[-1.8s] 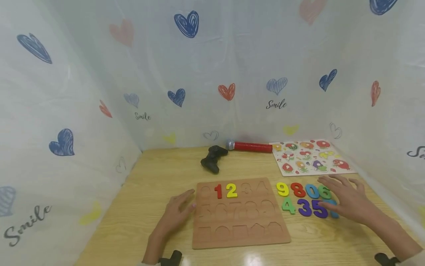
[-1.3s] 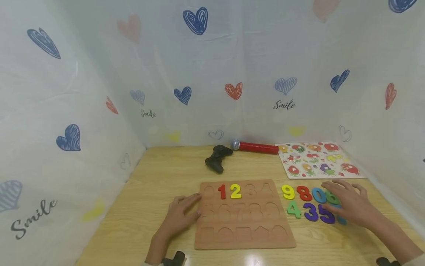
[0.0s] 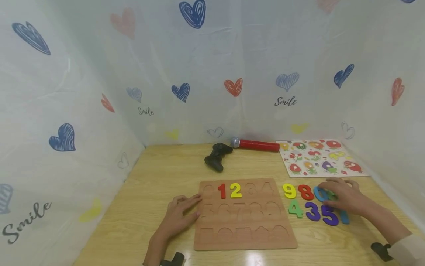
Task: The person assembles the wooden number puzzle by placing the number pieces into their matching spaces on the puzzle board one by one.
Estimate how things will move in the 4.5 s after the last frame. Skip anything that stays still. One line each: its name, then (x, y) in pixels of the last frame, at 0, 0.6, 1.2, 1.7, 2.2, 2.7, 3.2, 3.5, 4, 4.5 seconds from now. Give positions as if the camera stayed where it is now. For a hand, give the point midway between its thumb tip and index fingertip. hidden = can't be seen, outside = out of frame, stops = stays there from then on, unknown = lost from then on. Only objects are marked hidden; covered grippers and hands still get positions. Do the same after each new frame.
blue number 0 piece: (321, 194) (319, 191) (315, 189) (308, 187) (302, 187) (295, 186) (288, 186) (284, 186) (277, 185) (272, 185)
right hand: (321, 199) (318, 196) (314, 194) (307, 192) (301, 192) (295, 190) (287, 191) (283, 191) (276, 190) (270, 190)

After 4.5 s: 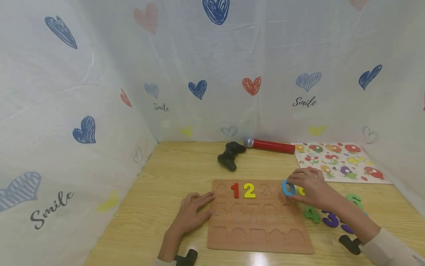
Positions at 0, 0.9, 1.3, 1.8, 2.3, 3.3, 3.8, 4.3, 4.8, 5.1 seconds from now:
blue number 0 piece: (288, 188) (276, 188) (270, 187) (265, 186) (261, 187) (253, 187) (248, 187) (244, 188) (239, 188) (236, 188)
right hand: (287, 193) (275, 192) (270, 192) (265, 192) unknown

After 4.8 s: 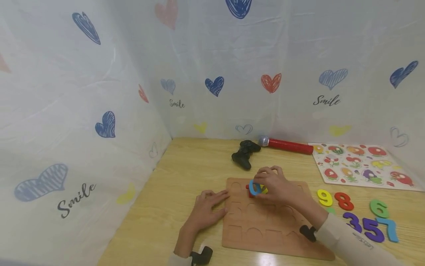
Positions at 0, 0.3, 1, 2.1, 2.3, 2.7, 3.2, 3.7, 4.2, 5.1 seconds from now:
blue number 0 piece: (255, 188) (252, 187) (244, 188) (236, 189) stops
right hand: (253, 192) (249, 192) (242, 192) (234, 192) (234, 191) (233, 191) (237, 193) (255, 195) (274, 200) (311, 204)

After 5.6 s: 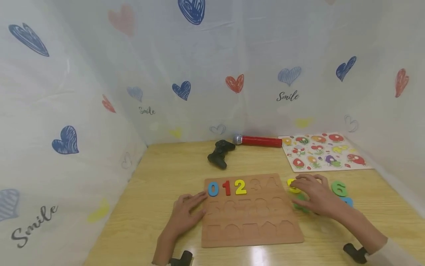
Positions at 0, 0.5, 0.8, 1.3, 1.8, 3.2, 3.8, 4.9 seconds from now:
purple number 3 piece: (317, 205) (317, 205) (317, 205) (317, 205) (318, 205) (301, 193) (293, 190) (284, 188)
right hand: (291, 196) (303, 195) (307, 200) (314, 206) (315, 209) (298, 198) (290, 195) (282, 192)

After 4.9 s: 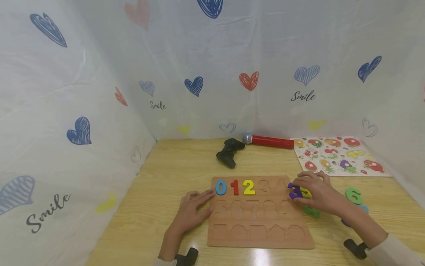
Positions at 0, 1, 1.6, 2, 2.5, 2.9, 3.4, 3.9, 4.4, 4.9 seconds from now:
purple number 3 piece: (295, 191) (287, 189) (281, 188) (277, 187) (273, 187) (270, 187) (266, 186) stops
right hand: (293, 195) (283, 194) (279, 192) (275, 192) (270, 191) (267, 191) (264, 190) (262, 190) (266, 190) (281, 194)

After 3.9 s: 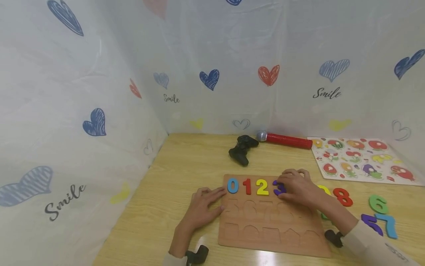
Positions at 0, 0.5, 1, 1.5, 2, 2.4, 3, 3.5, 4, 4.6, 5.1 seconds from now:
green number 4 piece: (325, 216) (325, 216) (325, 216) (325, 216) (325, 216) (325, 216) (331, 216) (331, 215) (326, 208) (319, 202) (315, 198)
right hand: (277, 192) (280, 192) (297, 197) (311, 205) (319, 211) (326, 216) (327, 219) (328, 218) (323, 211) (317, 206) (313, 202)

